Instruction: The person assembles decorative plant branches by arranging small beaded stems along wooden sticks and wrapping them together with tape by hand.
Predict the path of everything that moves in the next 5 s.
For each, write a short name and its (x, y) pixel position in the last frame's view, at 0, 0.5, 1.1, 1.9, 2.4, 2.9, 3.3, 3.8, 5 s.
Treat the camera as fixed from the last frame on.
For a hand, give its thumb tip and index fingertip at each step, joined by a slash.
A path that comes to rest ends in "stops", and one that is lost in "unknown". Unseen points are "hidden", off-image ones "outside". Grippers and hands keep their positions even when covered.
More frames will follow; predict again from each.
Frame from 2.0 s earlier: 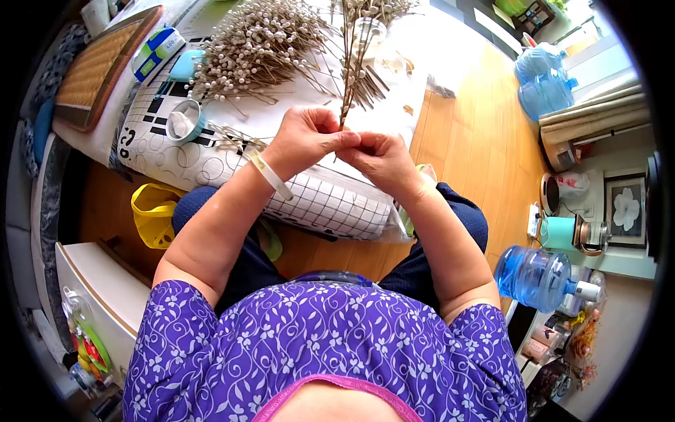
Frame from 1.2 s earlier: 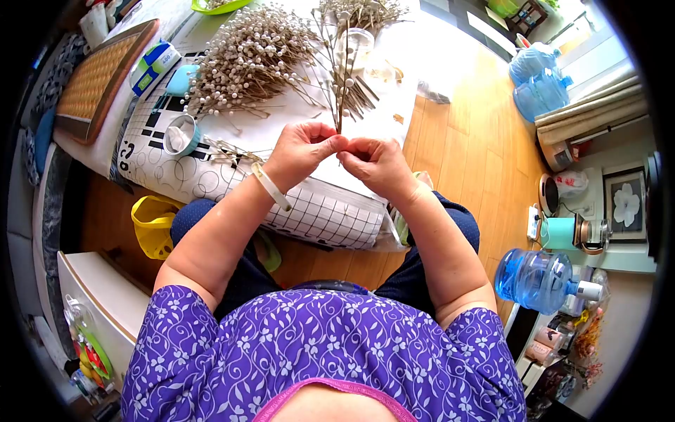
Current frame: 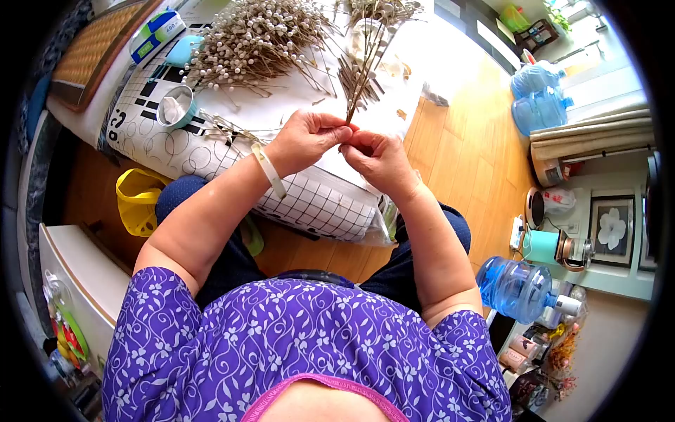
beaded branch with taped stem: (360, 69) (358, 71) (352, 67) (356, 66) (356, 68) (358, 70) (354, 66) (369, 75) (346, 69)
right hand: (345, 150)/(345, 149) (349, 148)/(347, 146) (350, 145)/(349, 146) (342, 149)/(345, 149) (344, 151)/(344, 151) (348, 148)/(342, 144) (346, 142)/(343, 143) (346, 140)/(350, 143) (347, 122)/(343, 126)

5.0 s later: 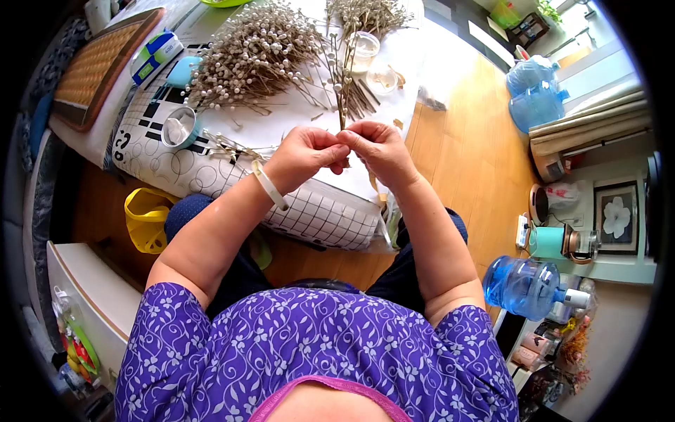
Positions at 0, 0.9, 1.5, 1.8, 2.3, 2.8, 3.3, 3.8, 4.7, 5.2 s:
beaded branch with taped stem: (340, 84) (283, 64) (289, 70) (291, 71) (295, 71) (298, 74) (300, 74) (305, 70) (362, 70) (364, 72)
tan tape strip: (373, 181) hidden hidden hidden hidden hidden hidden hidden (361, 167) (362, 166)
thin glue applicator stick: hidden (376, 73) (324, 126) (324, 127) (332, 122) (327, 125) (335, 126) (371, 73) hidden hidden
left hand: (346, 148)/(348, 155) (307, 101)/(311, 108) (315, 103)/(317, 110) (316, 105)/(318, 112) (319, 107)/(320, 114) (320, 109)/(321, 115) (321, 108)/(322, 115) (324, 115)/(322, 121) (339, 135)/(344, 140) (341, 135)/(347, 139)
right hand: (344, 135)/(341, 140) (383, 76)/(388, 75) (334, 135)/(335, 134) (334, 134)/(334, 135) (342, 133)/(341, 134) (339, 134)/(340, 135) (345, 129)/(348, 130) (377, 72)/(386, 77) (347, 102)/(341, 115) (351, 101)/(343, 114)

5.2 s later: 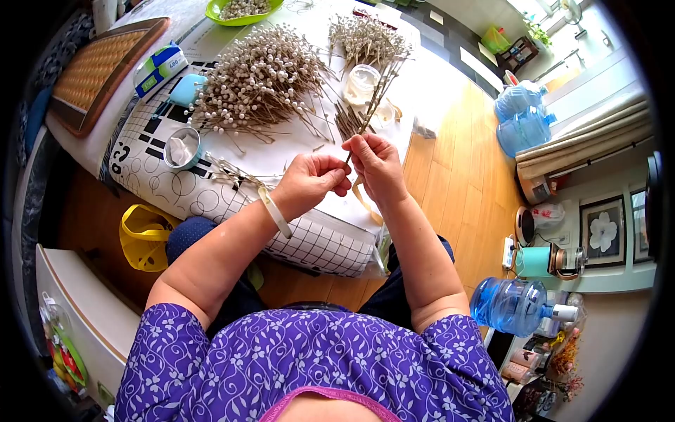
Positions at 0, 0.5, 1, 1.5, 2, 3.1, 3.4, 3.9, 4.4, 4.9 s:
beaded branch with taped stem: (370, 111) (371, 109) (365, 104) (362, 108) (372, 110) (280, 37) (218, 76) (216, 66) (185, 67) (197, 62)
tan tape strip: (364, 200) (365, 202) (363, 202) (370, 205) (379, 211) hidden hidden hidden hidden hidden
left hand: (346, 170)/(350, 174) (343, 174)/(351, 177) (338, 161)/(340, 168) (344, 171)/(349, 182) (350, 181)/(353, 183) (284, 44)/(287, 57) (218, 91)/(223, 101) (220, 82)/(226, 86) (183, 83)/(190, 83) (197, 84)/(199, 79)
right hand: (356, 138)/(348, 150) (356, 139)/(349, 153) (340, 145)/(335, 154) (351, 150)/(346, 164) (355, 154)/(344, 163) (347, 184)/(346, 186) (309, 190)/(313, 187) (319, 122)/(323, 122) (275, 79)/(276, 69) (299, 57)/(298, 59)

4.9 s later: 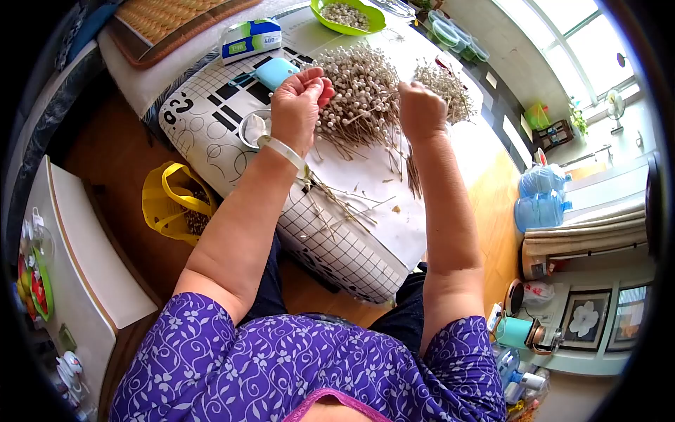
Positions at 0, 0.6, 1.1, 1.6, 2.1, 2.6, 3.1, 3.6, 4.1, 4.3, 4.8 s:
beaded branch with taped stem: (329, 58) (352, 81) hidden hidden hidden hidden hidden hidden hidden hidden hidden
tan tape strip: hidden (437, 188) (430, 216) (428, 227) (428, 222) (427, 227) (425, 220) hidden hidden hidden hidden
thin beaded stem: hidden (412, 86) (449, 161) (456, 163) (447, 153) (453, 160) (449, 150) (403, 119) (365, 81) (372, 81) (389, 87)
thin beaded stem: hidden hidden hidden hidden hidden hidden hidden (358, 197) (351, 186) (363, 181) (433, 163)
left hand: (320, 79)/(324, 74) (337, 101)/(339, 100) (355, 103)/(365, 99) (419, 201)/(417, 208) (413, 192)/(411, 198) (417, 198)/(414, 204) (409, 180)/(405, 179) (391, 151)/(391, 152) (359, 109)/(361, 108) (364, 110)/(366, 109) (383, 129)/(383, 131)
right hand: (409, 96)/(406, 98) (425, 87)/(424, 80) (447, 172)/(445, 173) (432, 186)/(425, 186) (423, 175)/(416, 177) (428, 185)/(417, 192) (413, 172)/(407, 173) (387, 176)/(384, 172) (379, 192)/(381, 192) (396, 196)/(396, 195) (430, 184)/(429, 183)

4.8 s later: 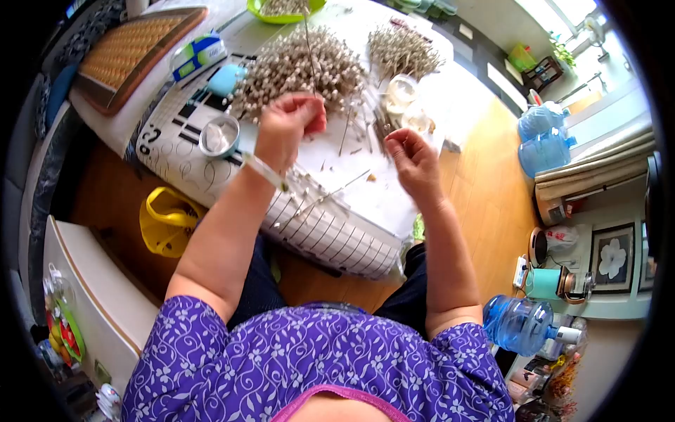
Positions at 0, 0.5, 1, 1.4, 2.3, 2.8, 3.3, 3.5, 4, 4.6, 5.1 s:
tan tape strip: hidden hidden hidden hidden hidden (392, 221) (365, 210) (383, 196) (403, 189) (398, 184) hidden
thin beaded stem: (310, 58) (371, 98) (381, 95) (383, 96) (314, 67) (300, 72) (275, 50) (314, 64) (381, 100) (384, 98) (382, 95)
thin beaded stem: (380, 118) (387, 99) (394, 100) (404, 94) hidden hidden hidden hidden hidden hidden hidden
thin beaded stem: hidden hidden hidden hidden hidden (289, 187) (308, 147) (366, 114) (406, 99) (403, 99) (409, 104)
left hand: (317, 100)/(320, 101) (363, 139)/(364, 144) (367, 142)/(370, 148) (367, 143)/(369, 150) (312, 100)/(315, 102) (304, 94)/(306, 94) (280, 81)/(284, 83) (316, 103)/(321, 108) (369, 144)/(370, 151) stops
right hand: (389, 142)/(387, 141) (373, 128)/(372, 129) (372, 131)/(370, 137) (375, 131)/(369, 138) (349, 170)/(352, 167) (297, 205)/(311, 201) (322, 164)/(324, 170) (366, 136)/(365, 138) (385, 130)/(383, 132) stops

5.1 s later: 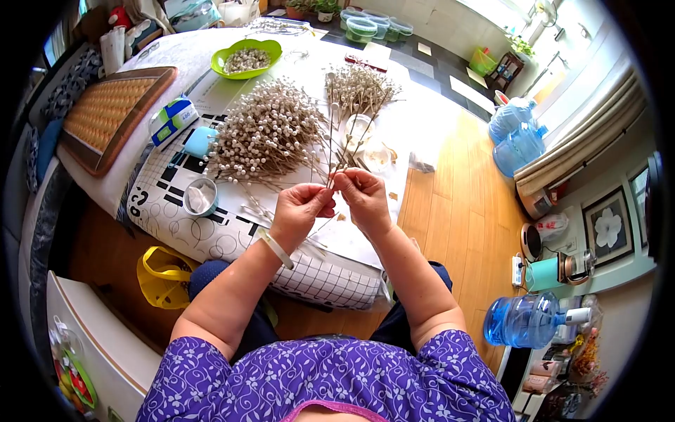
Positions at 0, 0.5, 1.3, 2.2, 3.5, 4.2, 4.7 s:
tan tape strip: hidden hidden (374, 228) hidden (398, 160) (395, 162) (392, 163)
thin glue applicator stick: hidden hidden hidden (368, 127) (367, 126) (371, 130) (354, 120)
thin beaded stem: (331, 142) (331, 153) (330, 141) (306, 136) (296, 124) (310, 134) (302, 128)
left hand: (329, 191)/(332, 194) (332, 197)/(336, 199) (327, 192)/(329, 194) (310, 179)/(312, 182) (301, 171)/(306, 175) (314, 178)/(317, 182) (308, 174)/(312, 178)
right hand: (337, 178)/(334, 179) (337, 180)/(335, 178) (360, 165)/(354, 163) (381, 130)/(384, 132) (379, 119)/(381, 120) (387, 129)/(386, 130) (369, 123)/(367, 124)

